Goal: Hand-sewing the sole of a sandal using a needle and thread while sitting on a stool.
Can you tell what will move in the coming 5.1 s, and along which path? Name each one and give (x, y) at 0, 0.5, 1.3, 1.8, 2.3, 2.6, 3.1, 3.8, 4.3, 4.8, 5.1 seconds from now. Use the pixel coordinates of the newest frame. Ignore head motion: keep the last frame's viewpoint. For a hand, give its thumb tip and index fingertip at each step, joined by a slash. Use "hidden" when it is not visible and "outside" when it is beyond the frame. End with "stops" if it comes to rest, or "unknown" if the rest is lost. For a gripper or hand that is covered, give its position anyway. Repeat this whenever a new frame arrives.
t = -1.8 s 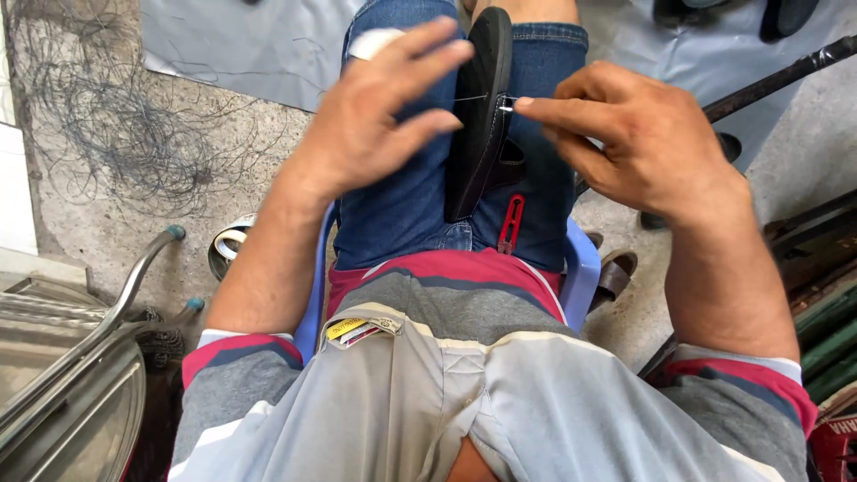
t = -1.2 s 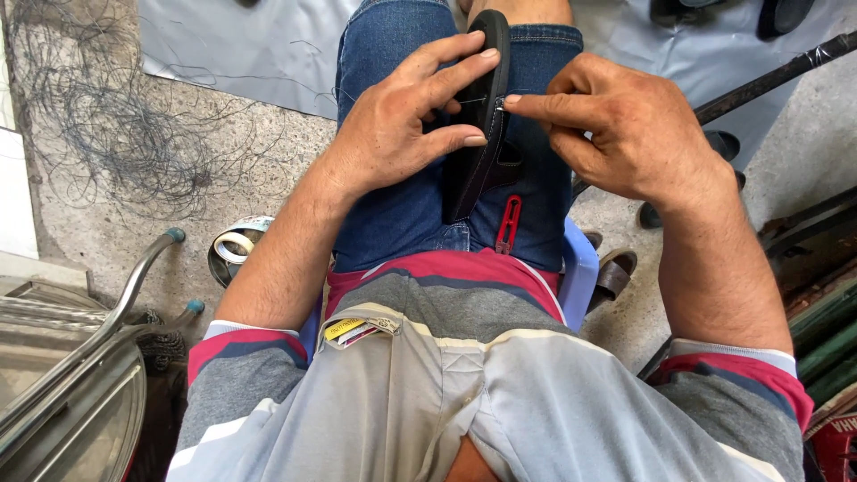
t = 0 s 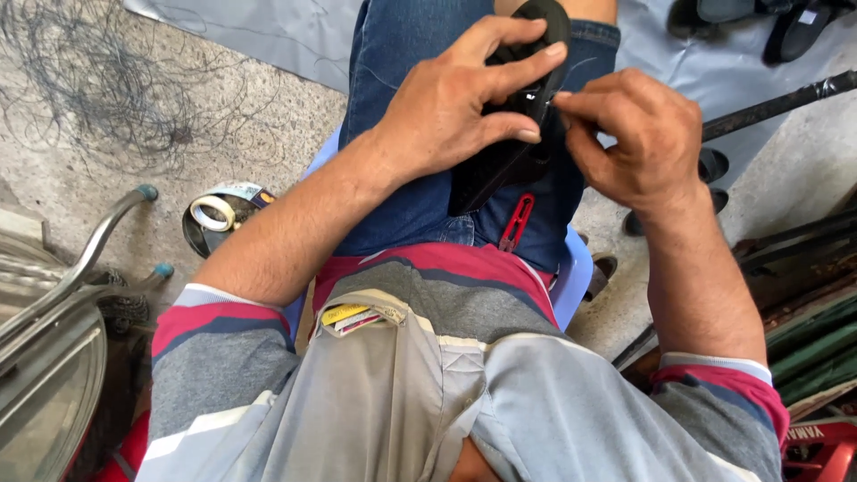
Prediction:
red thread snips: (517, 222) (517, 222) (517, 222) (517, 222) (517, 222) (517, 222) (517, 222) (517, 222) (517, 222) (513, 235) (548, 221)
sewing awl: (562, 104) (582, 106) (546, 97) (632, 95) (607, 99) (615, 102) (582, 101) (590, 120) (582, 123) (521, 232) hidden
sewing thread: hidden (509, 98) (524, 98) (585, 98) (592, 100) (581, 97) (543, 95) (535, 110) (528, 105) (564, 113) (552, 106)
left hand: (534, 132)/(561, 47) (485, 106)/(492, 96) (506, 123)/(520, 66) (490, 112)/(564, 50) (565, 109)/(575, 98) (557, 98)/(566, 91) (511, 108)/(514, 84) (490, 139)/(506, 76) (477, 119)/(501, 83) (516, 114)/(540, 72) (561, 108)/(570, 98)
right hand: (572, 100)/(564, 92) (581, 102)/(577, 92) (563, 103)/(547, 85) (684, 128)/(651, 78) (647, 123)/(620, 85) (575, 101)/(608, 85) (556, 97)/(562, 89) (557, 109)/(563, 113) (561, 100)/(567, 106) (535, 231)/(511, 217) (568, 229)/(568, 209)

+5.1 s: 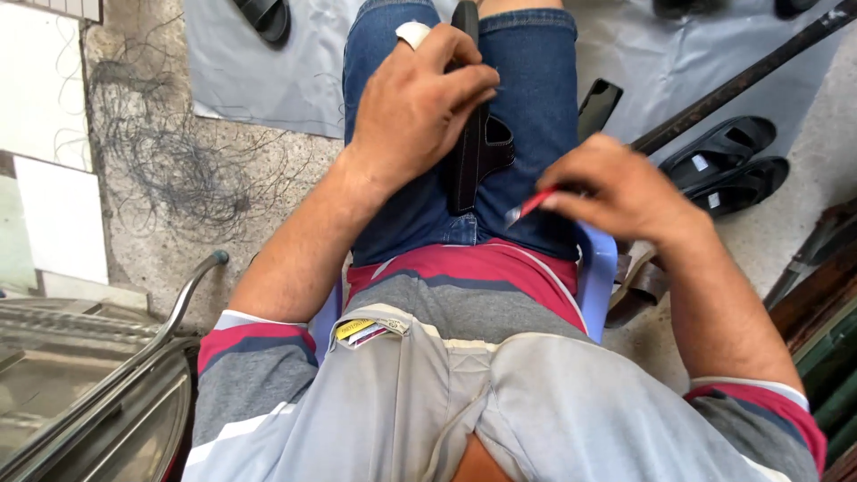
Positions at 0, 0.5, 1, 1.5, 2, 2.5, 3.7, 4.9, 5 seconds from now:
black sandal with ribbed sole: (471, 115) (462, 114) (456, 116) (456, 117) (462, 114) (553, 108) (570, 134) (796, 266) (808, 273)
red thread snips: (533, 204) (492, 102) (479, 97) (476, 95) (548, 90) (642, 129) (656, 173) hidden hidden
sewing thread: (478, 87) (454, 82) (447, 86) (449, 85) (423, 113) (403, 135) (411, 144) hidden hidden
left hand: (487, 87)/(491, 76) (444, 83)/(443, 78) (438, 85)/(434, 80) (443, 83)/(441, 80) (431, 95)/(413, 39) (539, 121)/(564, 88) (622, 161)/(626, 126) (480, 86)/(486, 80) (459, 98)/(466, 96)
right hand: (546, 203)/(542, 184) (518, 105)/(505, 85) (476, 107)/(479, 76) (471, 107)/(475, 83) (541, 95)/(547, 67) (631, 136)/(636, 107) (648, 182)/(654, 162) unknown

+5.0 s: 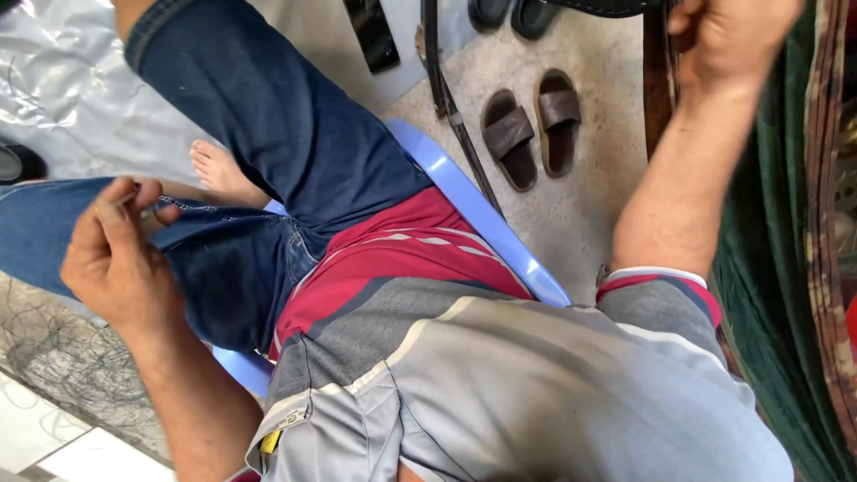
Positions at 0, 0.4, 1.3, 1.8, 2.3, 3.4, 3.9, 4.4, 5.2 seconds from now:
black sandal with ribbed sole: (605, 5) (554, 34) outside outside outside stops
red thread snips: hidden (608, 21) outside (565, 15) outside outside hidden hidden (337, 3)
black two-strap sandal with white sticker: (533, 17) (533, 17) (533, 17) (533, 17) outside (537, 34) outside outside outside
left hand: (106, 200)/(128, 184) (107, 220)/(133, 206) outside/(8, 269) outside (129, 399)/(148, 401) unknown
right hand: outside/(698, 12) (585, 25)/(597, 30) outside (555, 12)/(559, 1) outside outside outside outside (325, 6)/(327, 9)

